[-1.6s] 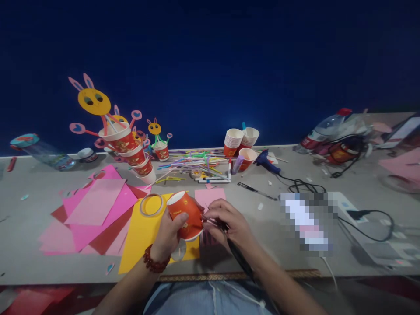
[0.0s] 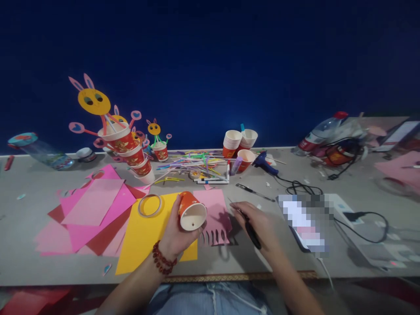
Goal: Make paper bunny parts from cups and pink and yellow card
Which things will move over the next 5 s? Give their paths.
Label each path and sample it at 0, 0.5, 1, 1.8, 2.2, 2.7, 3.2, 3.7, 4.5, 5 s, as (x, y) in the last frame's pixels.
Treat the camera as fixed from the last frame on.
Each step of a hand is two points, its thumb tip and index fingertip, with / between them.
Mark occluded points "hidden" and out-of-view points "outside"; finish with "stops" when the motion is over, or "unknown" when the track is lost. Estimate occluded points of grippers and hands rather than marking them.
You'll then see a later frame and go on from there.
red paper cup: (192, 212) (206, 210) (183, 199) (190, 202) (188, 202) (188, 200) stops
black-handled scissors: (246, 222) (238, 225) (250, 238) (227, 245) (224, 248) (225, 238) (224, 233) (220, 234) (220, 228) (222, 229)
left hand: (191, 196)/(203, 200) (199, 212)/(199, 194) (196, 202)/(202, 201) (198, 199)/(212, 203) (197, 201)/(212, 204) (197, 198)/(212, 202) (198, 198)/(212, 201) (195, 197)/(211, 199) (199, 198)/(209, 197) (194, 198)/(206, 194)
right hand: (246, 211)/(241, 210) (229, 206)/(236, 217) (229, 217)/(226, 209) (213, 229)/(211, 224) (213, 227)/(209, 234) (212, 220)/(210, 228) (212, 217)/(210, 223) (212, 218)/(213, 226) stops

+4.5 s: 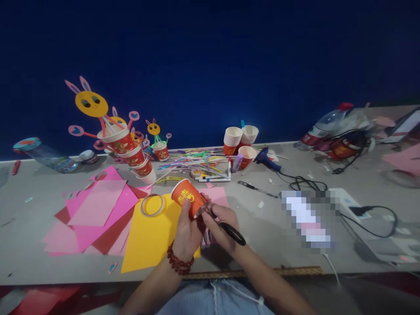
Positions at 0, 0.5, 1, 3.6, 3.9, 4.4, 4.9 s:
left hand: (200, 196)/(210, 196) (195, 197)/(207, 192) (197, 202)/(206, 191) (195, 197)/(204, 193) (193, 194)/(203, 191) (199, 198)/(205, 196) (200, 197)/(211, 197)
right hand: (214, 212)/(217, 224) (213, 214)/(217, 225) (212, 210)/(210, 218) (211, 214)/(213, 227) (214, 215)/(214, 227) (218, 212)/(216, 222) (216, 215)/(218, 222)

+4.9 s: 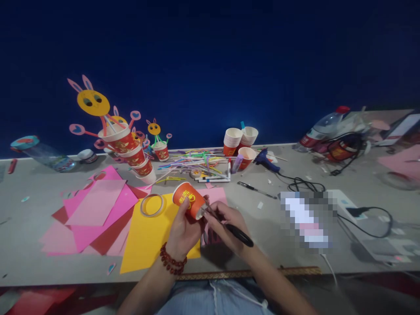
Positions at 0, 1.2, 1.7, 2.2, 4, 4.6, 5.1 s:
black-handled scissors: (226, 226) (224, 246) (225, 233) (224, 228) (221, 250) (232, 239) (230, 242)
right hand: (216, 215)/(218, 222) (212, 221)/(211, 224) (215, 219)/(217, 231) (215, 214)/(216, 224) (213, 223)/(210, 229) (218, 225)/(214, 223) (220, 221)/(214, 216)

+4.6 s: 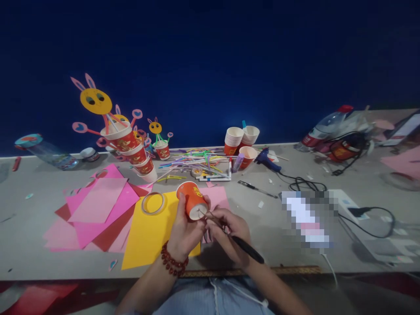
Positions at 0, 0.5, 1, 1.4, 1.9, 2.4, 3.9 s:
red paper cup: (192, 200) (192, 201) (192, 201) (183, 198) (175, 181) stops
black-handled scissors: (232, 237) (230, 240) (222, 236) (239, 227) (245, 209) (248, 216) (258, 214)
left hand: (194, 194)/(209, 194) (195, 195)/(210, 193) (198, 196)/(215, 195) (204, 206)/(190, 192) (191, 191)/(187, 173) (187, 189)/(177, 167) (216, 230)/(224, 218)
right hand: (219, 222)/(215, 221) (220, 219)/(215, 214) (219, 214)/(215, 215) (235, 210)/(232, 205) (245, 204)/(243, 198) (248, 208)/(248, 203) (249, 226)/(241, 223)

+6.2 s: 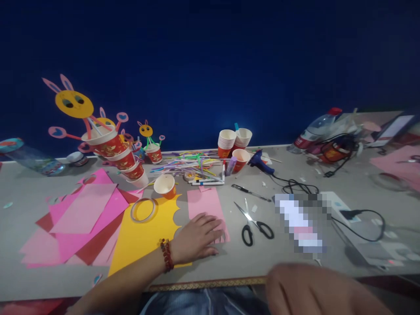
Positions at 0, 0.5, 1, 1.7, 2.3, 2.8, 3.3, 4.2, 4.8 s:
black-handled scissors: (251, 222) (251, 222) (251, 222) (251, 222) (251, 222) (251, 222) (251, 222) (250, 227) (224, 232)
pink card with cut-out edge: (205, 207) (205, 207) (205, 207) (205, 237) (209, 240) (210, 239) (204, 229) stops
small pink card piece: hidden hidden hidden hidden hidden (235, 215) (224, 222) (210, 218) (207, 207)
left hand: (229, 258)/(235, 234) (227, 251)/(233, 228) (226, 247)/(234, 228) (235, 222)/(237, 225) (238, 225)/(236, 227) (237, 224)/(238, 225) (238, 226)/(231, 230) (221, 213)/(218, 221) (214, 207)/(213, 214)
right hand: (296, 293)/(284, 304) (238, 233)/(239, 230) (238, 230)/(237, 230) (240, 229)/(239, 227) (237, 225)/(240, 234) (249, 217)/(246, 219) (236, 218)/(237, 221) (273, 235)/(271, 233) (233, 242)/(232, 245)

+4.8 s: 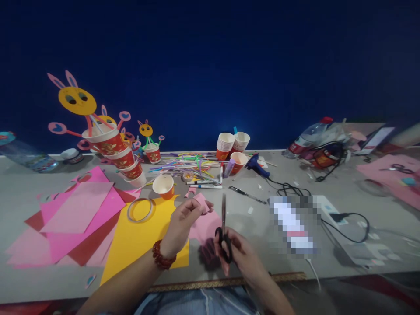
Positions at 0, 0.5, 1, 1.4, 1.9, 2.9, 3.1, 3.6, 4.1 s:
black-handled scissors: (224, 232) (217, 234) stops
small pink card piece: (207, 207) (209, 211) (209, 211) (209, 211) (206, 211) (205, 214) (204, 214) (206, 218) (206, 219)
left hand: (213, 207)/(212, 215) (219, 208)/(216, 216) (220, 209)/(216, 216) (220, 208)/(215, 215) (217, 209)/(213, 215) (217, 214)/(213, 221) (217, 214)/(212, 221) (219, 217)/(214, 223) (219, 218)/(214, 224)
right hand: (231, 242)/(230, 245) (223, 245)/(227, 247) (220, 242)/(226, 249) (221, 241)/(229, 251) (221, 241)/(229, 252) (219, 245)/(229, 253) (220, 243)/(228, 254) (220, 247)/(229, 254) (224, 246)/(229, 254)

